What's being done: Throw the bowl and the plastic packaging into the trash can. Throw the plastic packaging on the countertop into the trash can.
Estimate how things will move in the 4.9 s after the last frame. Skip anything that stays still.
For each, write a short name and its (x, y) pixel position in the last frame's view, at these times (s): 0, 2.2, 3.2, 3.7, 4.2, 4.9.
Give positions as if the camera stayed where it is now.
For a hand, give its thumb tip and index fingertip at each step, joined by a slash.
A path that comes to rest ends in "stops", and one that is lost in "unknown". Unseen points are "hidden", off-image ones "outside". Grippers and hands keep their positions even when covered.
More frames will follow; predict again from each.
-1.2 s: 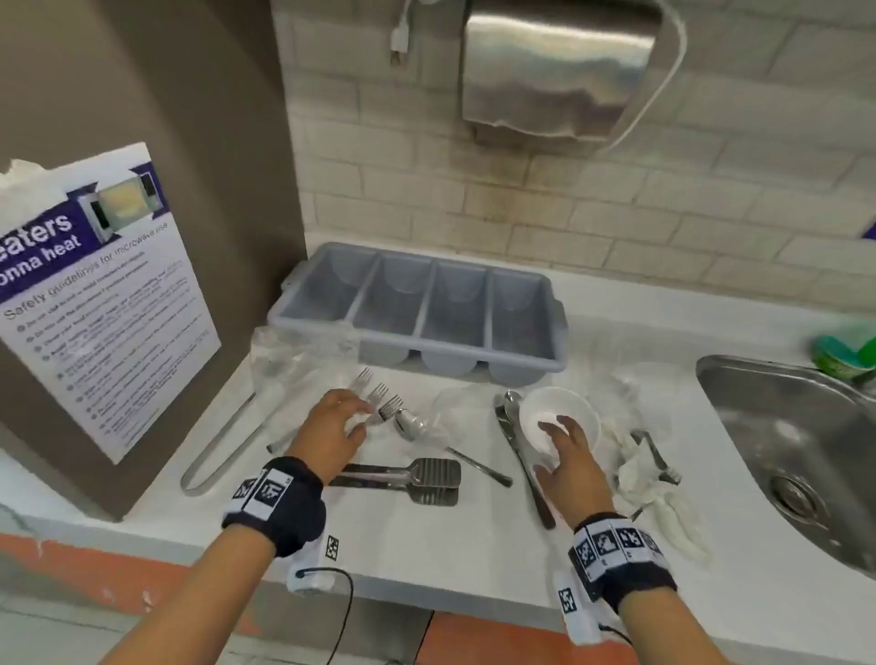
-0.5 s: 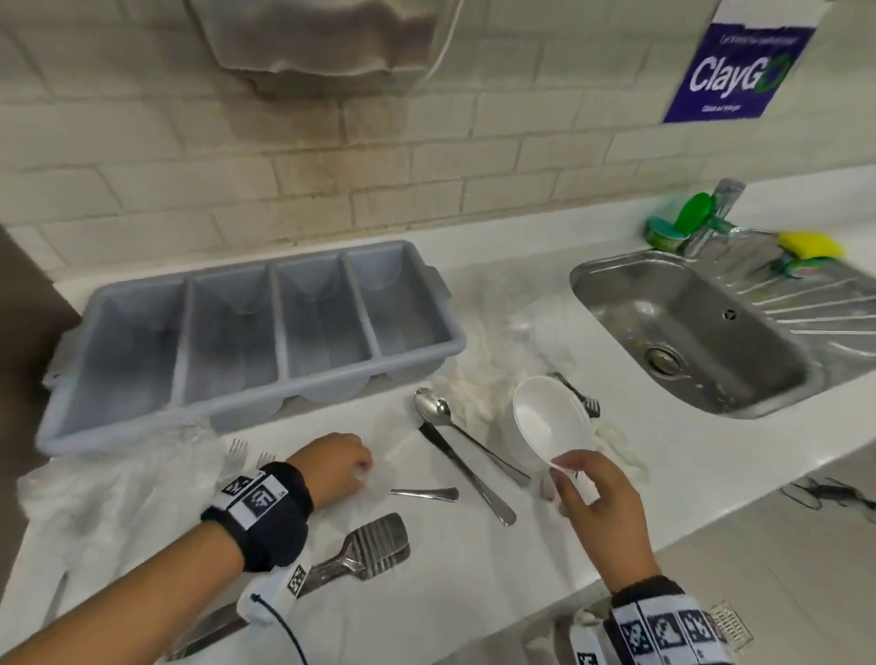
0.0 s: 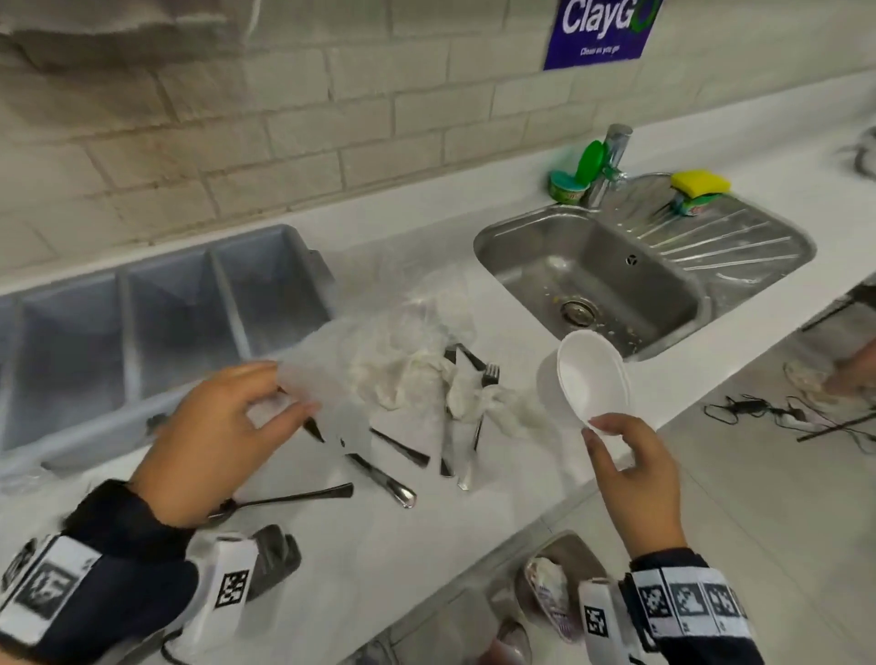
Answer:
small white bowl: (584, 380) hidden hidden (567, 573) stops
crumpled whitish plastic wrapper: (495, 403) (495, 403) (545, 335) (571, 365) (555, 383) (859, 467)
clear plastic bag: (427, 313) (427, 313) (427, 313) (427, 313) (445, 312) (586, 220)

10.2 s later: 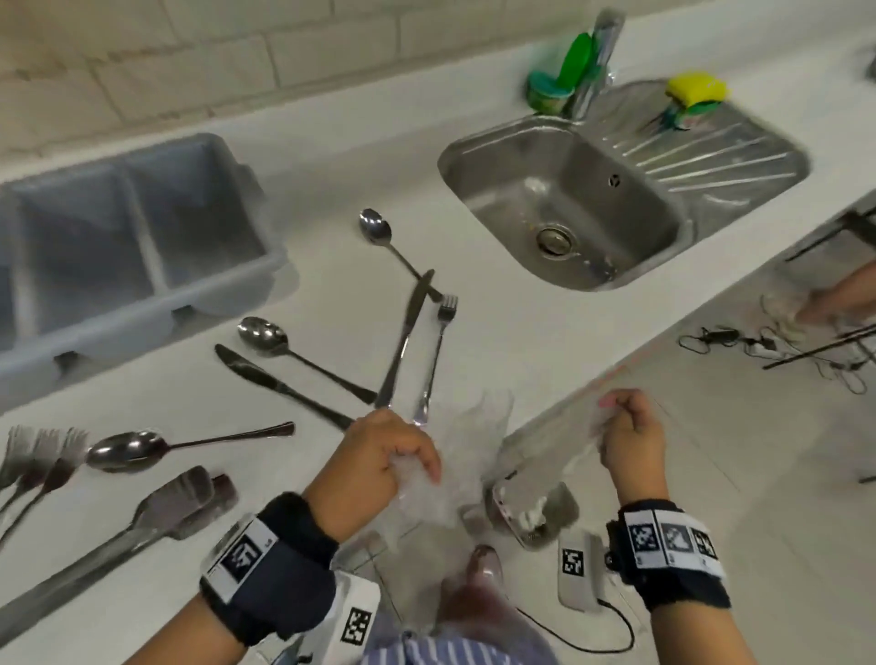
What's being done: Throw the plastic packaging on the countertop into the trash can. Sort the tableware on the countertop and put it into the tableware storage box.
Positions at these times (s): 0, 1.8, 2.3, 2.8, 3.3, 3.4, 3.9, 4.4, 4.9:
flat-headed steel tongs: (109, 551) (109, 551) (109, 551) (109, 551) (144, 534) (144, 534) outside (34, 301) (99, 248)
steel spoon: (185, 443) (185, 443) (185, 443) (185, 443) (172, 449) (174, 449) (170, 297) (208, 244) (213, 237)

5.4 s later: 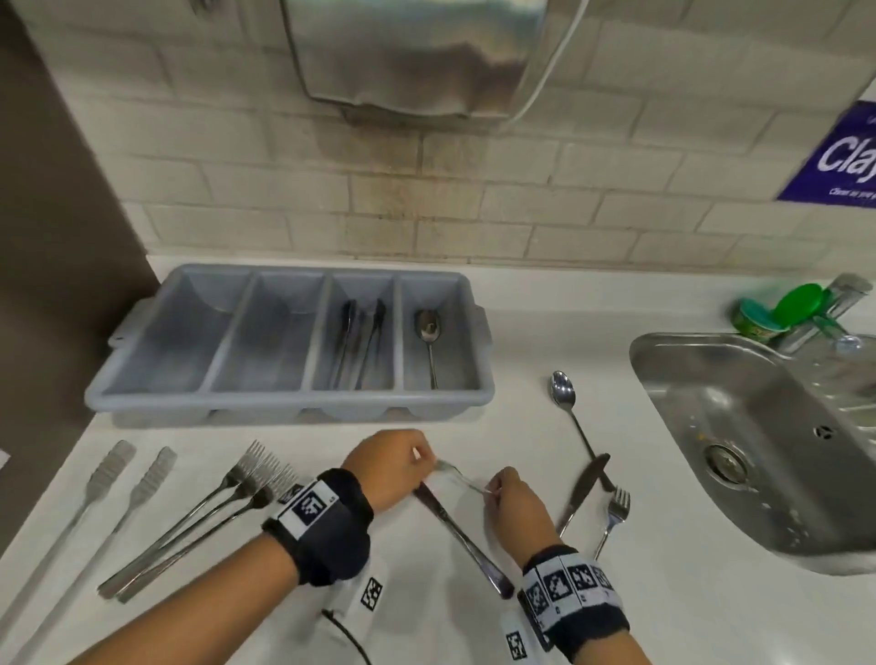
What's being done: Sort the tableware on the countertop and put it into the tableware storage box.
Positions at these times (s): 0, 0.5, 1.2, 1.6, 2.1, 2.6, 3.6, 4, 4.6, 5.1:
steel spoon: (472, 485) (466, 341) (426, 341) stops
steel table knife: (461, 537) (420, 531) (328, 456) (275, 324) (274, 334) (273, 344) stops
steel table knife: (580, 495) (580, 495) (580, 495) (580, 495) (577, 493) (478, 492) (277, 346) (285, 345) stops
bunch of steel forks: (192, 518) (192, 518) (192, 518) (192, 518) (192, 518) (182, 495) (189, 515) (134, 461) (199, 348) (188, 352)
steel dinner fork: (212, 532) (212, 532) (212, 532) (212, 532) (212, 532) (212, 532) (217, 522) (197, 527) (197, 527) (249, 508)
left hand: (431, 456)/(433, 467) (442, 529)/(423, 521) (309, 491)/(336, 483) (255, 365)/(271, 349) (284, 374)/(302, 353) (209, 532)/(204, 516) (185, 532)/(172, 540) (127, 487)/(141, 485) (190, 365)/(201, 362) (254, 519)/(247, 506)
right hand: (494, 488)/(489, 492) (492, 370)/(478, 364) (421, 355)/(415, 340) (452, 467)/(438, 457) (521, 531)/(561, 520) (488, 541)/(488, 524) (267, 370)/(267, 365) (334, 405)/(318, 391) (392, 522)/(371, 509) (546, 573)/(576, 546)

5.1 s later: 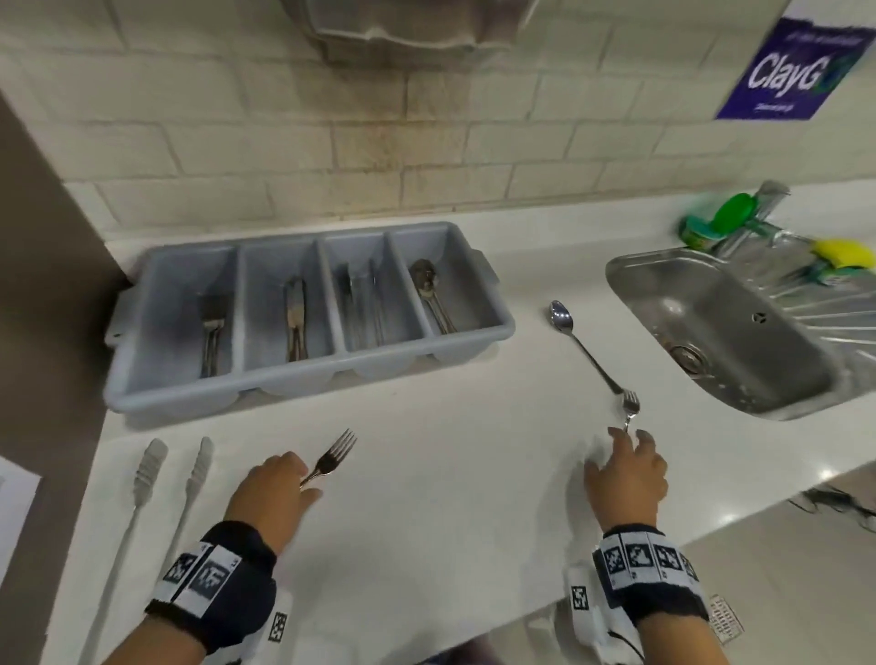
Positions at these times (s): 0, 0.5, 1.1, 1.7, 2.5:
long slim steel tongs: (151, 535) (151, 535) (151, 535) (124, 498) (336, 349)
steel dinner fork: (312, 474) (315, 446) (206, 325) hidden hidden
small steel fork: (628, 418) (585, 421) (368, 353) (182, 321) hidden
left hand: (317, 484)/(304, 475) (305, 458)/(304, 473) (210, 337)/(210, 340) (168, 528)/(121, 486) (340, 400)/(322, 347)
right hand: (591, 467)/(610, 440) (600, 463)/(592, 467) (404, 387)/(383, 371) (180, 339)/(185, 333) (520, 379)/(498, 362)

